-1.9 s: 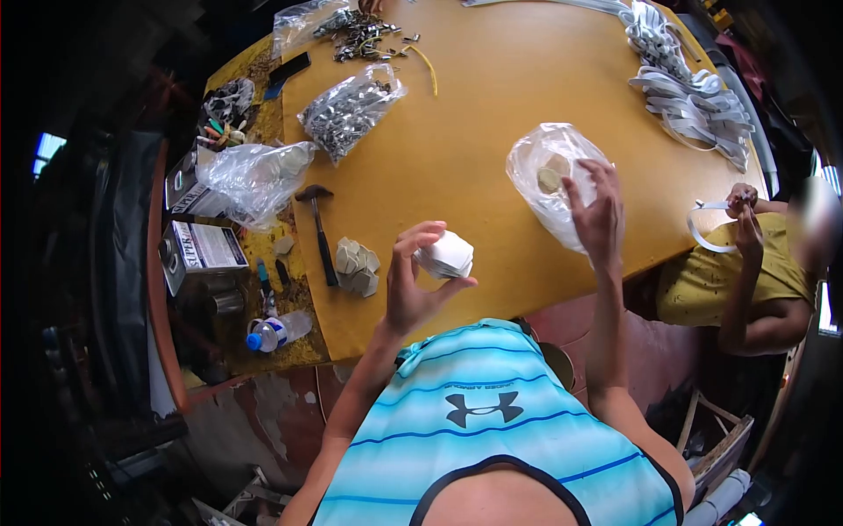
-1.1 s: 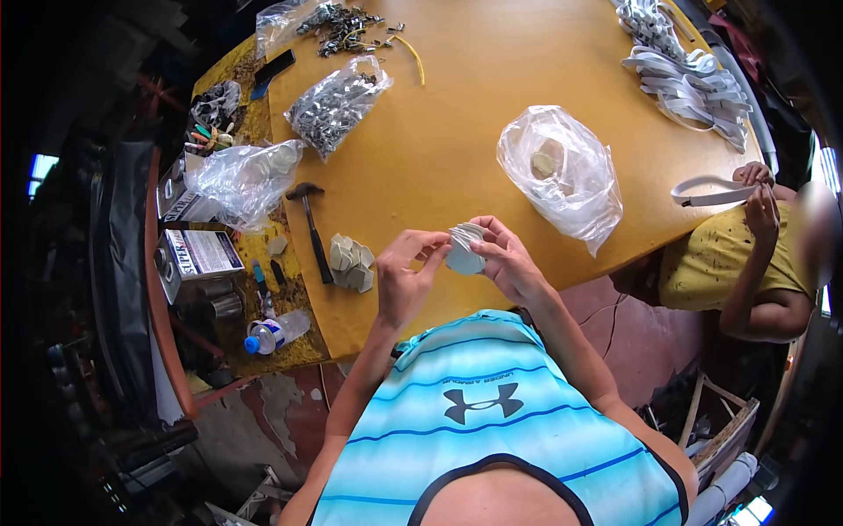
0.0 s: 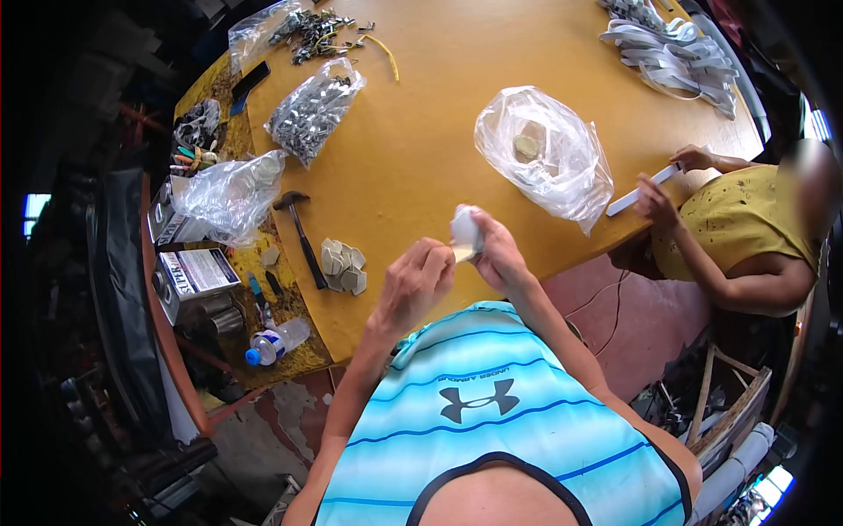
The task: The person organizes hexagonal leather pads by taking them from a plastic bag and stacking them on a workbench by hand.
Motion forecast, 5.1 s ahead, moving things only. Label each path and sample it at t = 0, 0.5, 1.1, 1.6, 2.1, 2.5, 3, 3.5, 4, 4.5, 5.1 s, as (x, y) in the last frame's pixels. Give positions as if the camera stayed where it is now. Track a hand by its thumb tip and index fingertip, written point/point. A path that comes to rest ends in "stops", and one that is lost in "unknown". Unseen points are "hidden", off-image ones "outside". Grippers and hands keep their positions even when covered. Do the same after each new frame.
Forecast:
stack of hexagonal leather pads: (466, 229) (494, 218) (466, 237) (472, 240) (512, 212) (474, 238) (484, 224) (491, 225) (459, 242) (456, 249) (451, 238)
beige hexagonal leather pad: (461, 252) (431, 215) stops
beige hexagonal leather pad: hidden hidden hidden (465, 243) (450, 213) stops
beige hexagonal leather pad: hidden hidden hidden hidden hidden hidden (473, 253) (438, 220) stops
left hand: (444, 265)/(447, 260) (431, 248)/(428, 248) (461, 240)/(457, 224) (454, 247)/(452, 244) (437, 233)/(434, 231) (454, 235)/(459, 220) (452, 253)/(452, 251) (430, 249)/(429, 247) (444, 240)/(442, 234) (440, 245)/(441, 240) (450, 263)/(440, 247)
right hand: (474, 211)/(460, 211) (508, 199)/(489, 198) (471, 216)/(457, 210) (473, 221)/(459, 220) (523, 195)/(509, 195) (480, 219)/(463, 216) (493, 205)/(478, 206) (502, 204)/(485, 201) (460, 225)/(448, 220) (459, 226)/(444, 228) (456, 234)/(442, 213)

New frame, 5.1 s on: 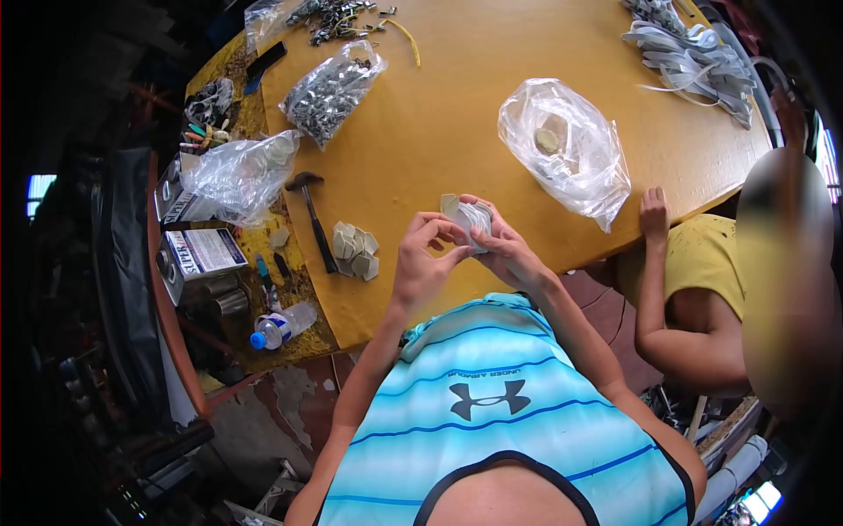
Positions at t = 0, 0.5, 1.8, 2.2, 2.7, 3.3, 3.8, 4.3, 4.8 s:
stack of hexagonal leather pads: (473, 226) (483, 240) (505, 239) (496, 226) (486, 226) (500, 235) (518, 244) (511, 232) (512, 216)
beige hexagonal leather pad: hidden hidden (432, 188) (454, 205) (454, 205) (454, 205) hidden hidden hidden
left hand: (470, 251)/(461, 234) (470, 257)/(467, 251) (421, 183)/(416, 180) (454, 197)/(452, 190) (482, 244)/(475, 231) (494, 249)/(488, 233) (439, 190)/(439, 190) (490, 222)/(493, 212) (490, 246)/(488, 243)
right hand: (479, 222)/(464, 201) (482, 243)/(474, 218) (514, 234)/(493, 219) (509, 221)/(488, 205) (496, 211)/(477, 201) (511, 216)/(492, 211) (527, 230)/(507, 223) (526, 221)/(498, 204) (527, 201)/(505, 195)

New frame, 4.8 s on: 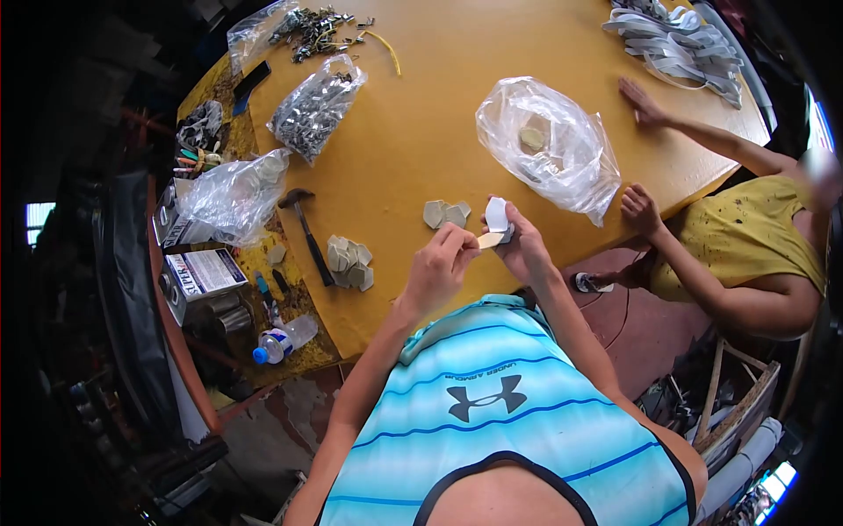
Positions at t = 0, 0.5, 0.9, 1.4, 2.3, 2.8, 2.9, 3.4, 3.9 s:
stack of hexagonal leather pads: (498, 218) (523, 211) (510, 221) (484, 228) (501, 232) (482, 237) (477, 236) (476, 233) (504, 228)
beige hexagonal leather pad: (489, 239) (461, 208) (458, 214) hidden hidden hidden hidden hidden hidden
beige hexagonal leather pad: hidden hidden hidden hidden hidden hidden hidden (475, 236) (424, 209)
left hand: (475, 251)/(473, 248) (451, 225)/(447, 225) (464, 244)/(459, 241) (484, 244)/(477, 233) (423, 221)/(423, 221) (466, 233)/(467, 220) (464, 234)/(462, 220) (468, 245)/(464, 239) (430, 228)/(423, 228)
right hand: (511, 202)/(490, 198) (536, 195)/(520, 190) (524, 204)/(508, 198) (493, 214)/(476, 204) (511, 216)/(488, 207) (492, 218)/(466, 212) (485, 217)/(461, 212) (482, 210)/(462, 208) (512, 211)/(494, 211)

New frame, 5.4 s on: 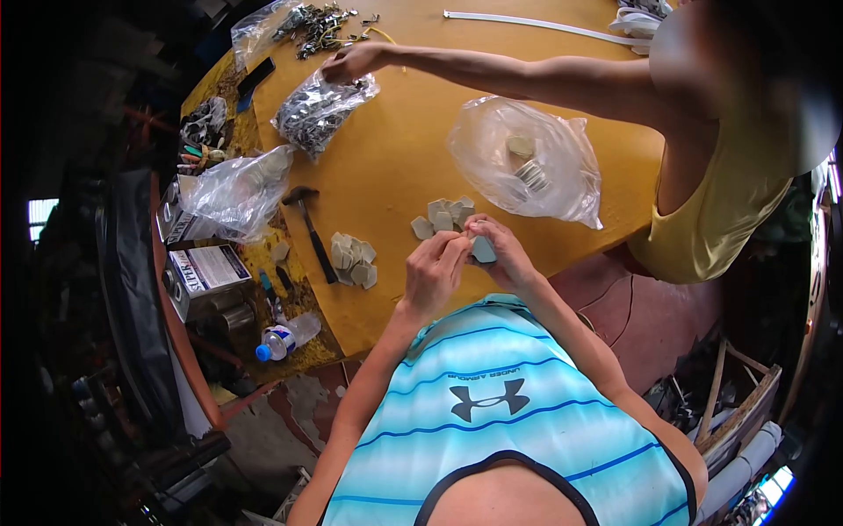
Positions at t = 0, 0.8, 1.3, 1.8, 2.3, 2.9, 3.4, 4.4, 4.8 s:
stack of hexagonal leather pads: (482, 246) (483, 236) (473, 246) (475, 246) (498, 225) (480, 242) (482, 243) (496, 231) (477, 246)
beige hexagonal leather pad: (469, 238) (431, 219) hidden hidden hidden hidden hidden hidden hidden
left hand: (468, 248)/(467, 245) (451, 248)/(446, 240) (460, 237)/(457, 231) (467, 227)/(464, 225) (434, 228)/(431, 227) (469, 235)/(468, 224) (471, 235)/(467, 227) (454, 243)/(447, 241) (467, 236)/(464, 229)
right hand: (475, 224)/(469, 226) (485, 215)/(466, 214) (474, 220)/(453, 224) (480, 217)/(461, 226) (506, 207)/(488, 201) (485, 217)/(460, 216) (486, 219)/(461, 219) (501, 208)/(481, 208) (477, 221)/(455, 224)

